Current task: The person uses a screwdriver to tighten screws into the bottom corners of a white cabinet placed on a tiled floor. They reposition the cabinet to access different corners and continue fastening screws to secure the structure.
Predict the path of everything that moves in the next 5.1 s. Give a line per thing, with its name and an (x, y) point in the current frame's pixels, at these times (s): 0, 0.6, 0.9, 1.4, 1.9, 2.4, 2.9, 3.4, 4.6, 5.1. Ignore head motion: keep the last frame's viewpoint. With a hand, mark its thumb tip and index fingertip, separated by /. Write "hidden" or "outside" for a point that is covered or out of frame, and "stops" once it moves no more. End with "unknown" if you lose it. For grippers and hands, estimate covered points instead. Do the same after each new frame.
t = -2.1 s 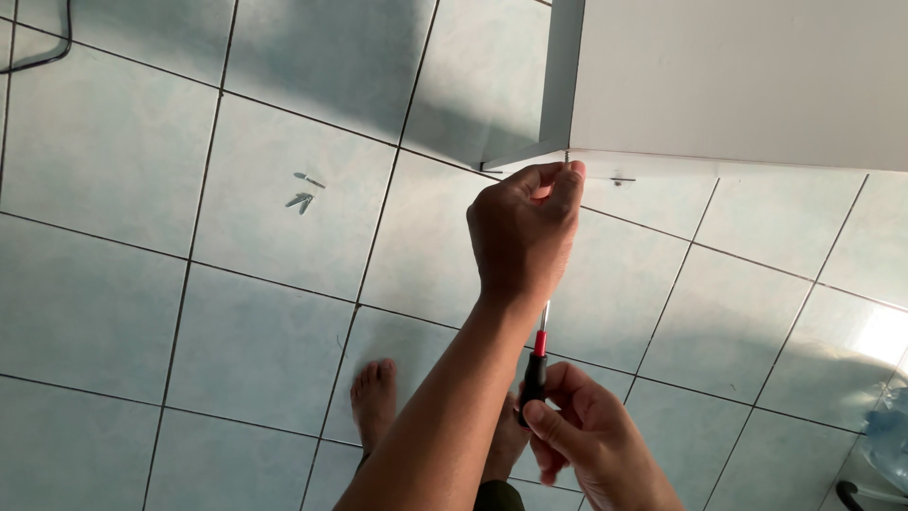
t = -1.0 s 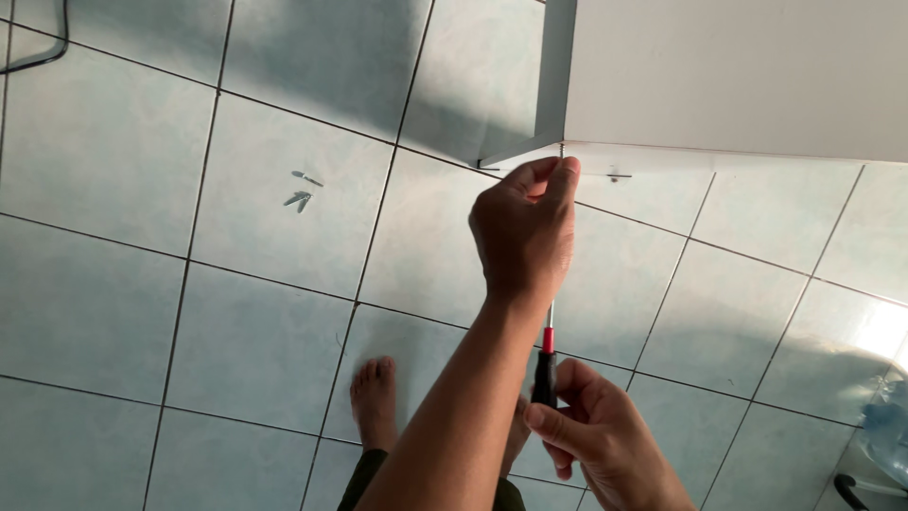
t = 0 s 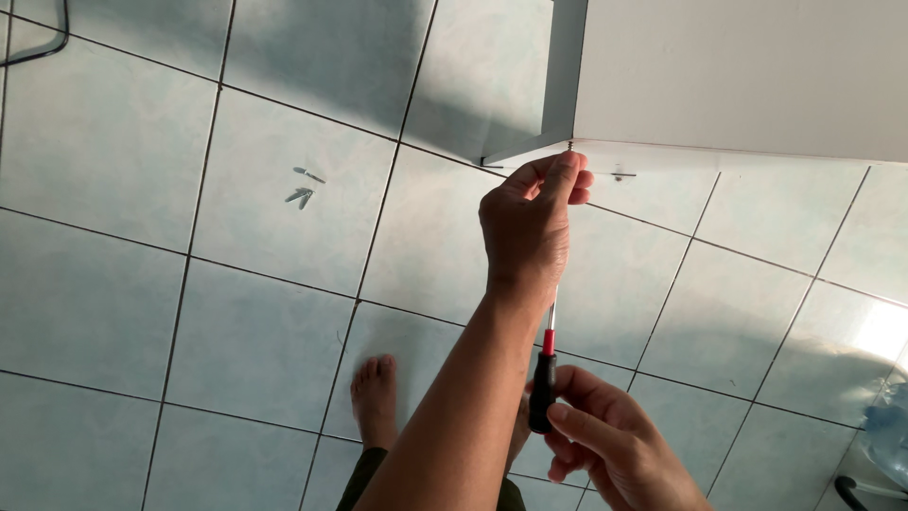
screwdriver with black and red handle: (549, 334) (557, 333) (555, 335) (555, 333) (551, 332) (557, 329) (554, 333) (536, 337) (506, 339) (533, 327)
silver screw: (570, 148) (573, 149) (577, 148) (580, 146) (578, 149) (578, 145) (582, 147) (576, 155) (326, 229) (353, 203)
left hand: (573, 155)/(583, 169) (585, 157)/(581, 168) (568, 157)/(588, 168) (586, 161)/(573, 164) (563, 156)/(591, 163) (569, 156)/(579, 167) (563, 161)/(589, 167) (561, 176)/(587, 184) (351, 245)/(350, 251) (344, 256)/(346, 249)
right hand: (549, 405)/(532, 393) (554, 416)/(533, 393) (535, 411)/(531, 385) (537, 409)/(541, 387) (535, 410)/(542, 391) (534, 405)/(544, 382) (536, 406)/(539, 383) (527, 396)/(531, 391) (476, 334)/(471, 346) (519, 331)/(507, 341)

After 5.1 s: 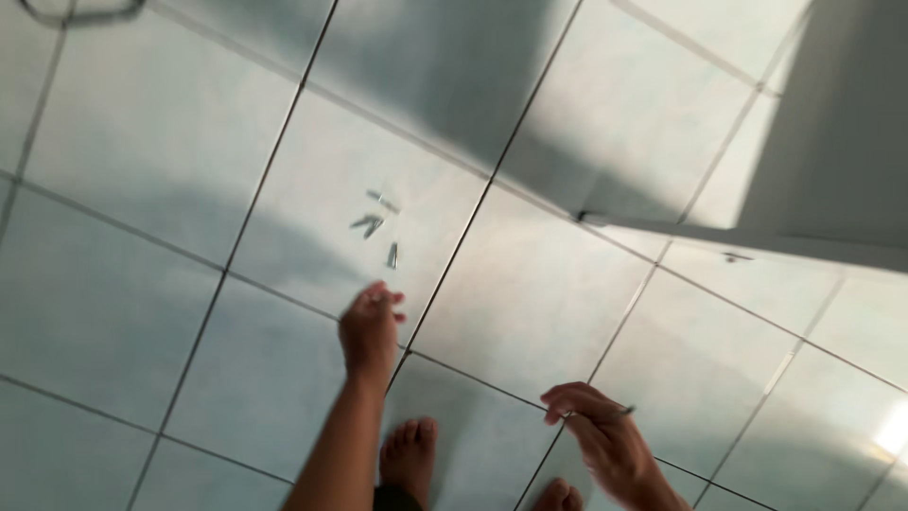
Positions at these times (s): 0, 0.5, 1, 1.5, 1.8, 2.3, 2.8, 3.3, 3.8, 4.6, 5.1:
screwdriver with black and red handle: (593, 413) outside outside outside outside hidden hidden hidden outside outside outside
white cabinet: (830, 163) outside (814, 116) (733, 170) (755, 162) (835, 127) (866, 106) (872, 159) outside (872, 83) (865, 49)
left hand: (386, 287)/(389, 278) outside/(790, 148) (809, 190)/(752, 204) (802, 417)/(746, 374) (872, 446)/(766, 381) (672, 0)/outside (802, 84)/(714, 52) (805, 380)/(719, 390) outside (723, 22)/(651, 38) (747, 22)/(658, 47)
right hand: (575, 414)/(559, 423) outside outside outside outside outside outside outside outside outside outside

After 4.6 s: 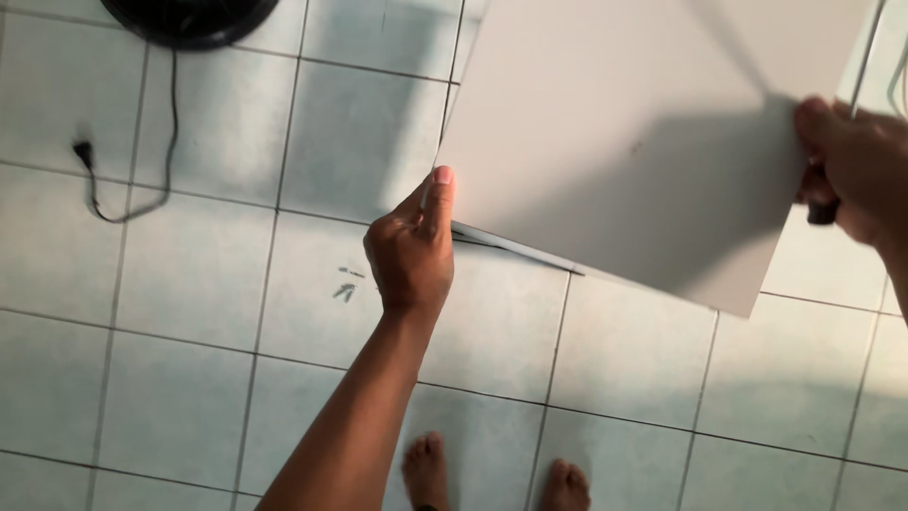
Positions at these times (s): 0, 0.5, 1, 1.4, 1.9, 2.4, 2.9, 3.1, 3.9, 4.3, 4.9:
screwdriver with black and red handle: (853, 111) (855, 76) (704, 433) (713, 372) (711, 366) (714, 364) (703, 357) (721, 359) (710, 318) (697, 368) (694, 367)
white cabinet: (645, 121) (612, 118) (616, 150) (614, 164) stops
silver screw: hidden hidden (737, 237) (737, 237) (737, 237) (737, 237) (726, 226) (725, 228) (725, 225) (713, 220) (715, 219)
left hand: (444, 173)/(442, 173) (448, 174)/(445, 178) (433, 148)/(447, 197) (431, 143)/(447, 189) (428, 141)/(444, 195) (428, 138)/(434, 203) (426, 139)/(441, 182) (424, 141)/(428, 207) (725, 332)/(707, 331) (719, 320)/(712, 335) (708, 317)/(710, 329)
right hand: (790, 99)/(767, 135) (824, 60)/(809, 104) (697, 428)/(687, 383) (706, 397)/(689, 359) (708, 387)/(687, 353) (711, 386)/(686, 356) (704, 377)/(678, 357) (715, 373)/(721, 350) (701, 387)/(671, 372) (707, 426)/(658, 432) (702, 439)/(656, 434)

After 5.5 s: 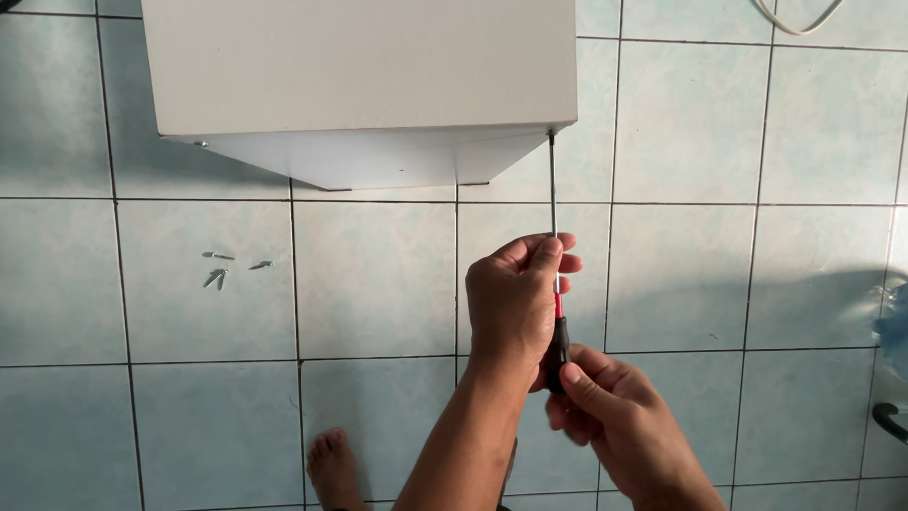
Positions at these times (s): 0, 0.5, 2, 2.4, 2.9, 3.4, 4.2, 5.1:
screwdriver with black and red handle: (558, 295) (556, 300) (562, 317) (559, 308) (555, 301) (556, 299) (558, 303) (565, 299)
left hand: (551, 243)/(574, 247) (566, 239)/(573, 251) (561, 256)/(569, 270) (562, 254)/(572, 265) (566, 253)/(570, 266) (568, 254)/(568, 262) (566, 248)/(570, 259) (559, 243)/(586, 247)
right hand: (565, 365)/(540, 377) (578, 367)/(539, 370) (567, 365)/(545, 361) (554, 372)/(545, 359) (553, 365)/(543, 366) (562, 369)/(540, 360) (537, 363)/(559, 365) (579, 359)/(555, 364)

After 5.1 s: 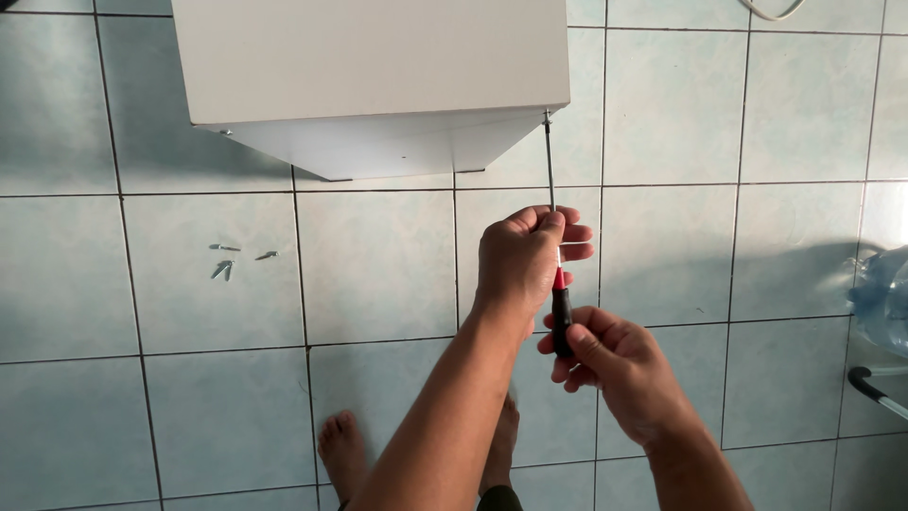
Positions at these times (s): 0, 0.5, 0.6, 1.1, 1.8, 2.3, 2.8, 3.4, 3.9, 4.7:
screwdriver with black and red handle: (559, 271) (568, 279) (568, 282) (562, 277) (554, 277) (555, 276) (548, 277) (546, 279) (531, 283) (535, 283)
silver screw: (546, 115) (542, 121) (545, 121) (541, 124) (537, 123) (536, 122) (535, 124) (532, 122) stops
left hand: (551, 217)/(577, 221) (565, 204)/(569, 220) (564, 204)/(570, 220) (554, 206)/(569, 218) (547, 198)/(549, 212) (548, 196)/(555, 210) (537, 199)/(554, 209) (539, 130)/(522, 145) (524, 127)/(545, 134) (538, 129)/(527, 153)
right hand: (573, 326)/(551, 333) (594, 322)/(542, 343) (582, 324)/(542, 343) (585, 331)/(551, 336) (570, 335)/(560, 342) (582, 334)/(539, 342) (573, 332)/(532, 348) (535, 344)/(548, 337) (534, 351)/(532, 332) (544, 353)/(530, 343)

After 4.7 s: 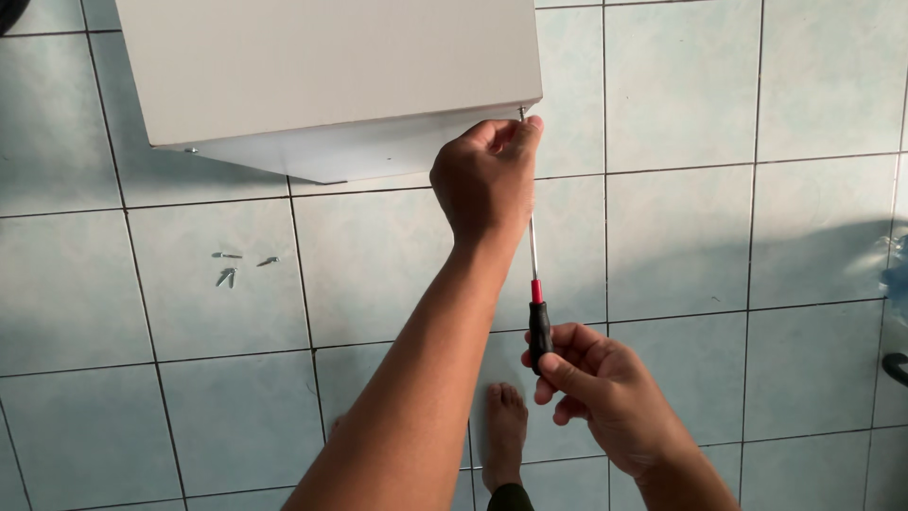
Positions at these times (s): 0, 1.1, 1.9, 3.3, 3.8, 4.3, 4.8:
screwdriver with black and red handle: (536, 282) (537, 292) (544, 295) (545, 298) (553, 300) (555, 323) (550, 390)
silver screw: (522, 114) (519, 116) (519, 119) (518, 124) (520, 121) (533, 134) (351, 300)
left hand: (533, 119)/(525, 145) (521, 128)/(542, 133) (514, 126)/(538, 129) (512, 133)/(538, 140) (520, 132)/(538, 141) (529, 155)/(557, 162) (360, 304)/(365, 311)
right hand: (545, 356)/(533, 344) (557, 361)/(536, 353) (560, 361)/(536, 354) (554, 360)/(540, 342) (534, 358)/(546, 333) (546, 377)/(535, 376) (514, 423)/(508, 421)

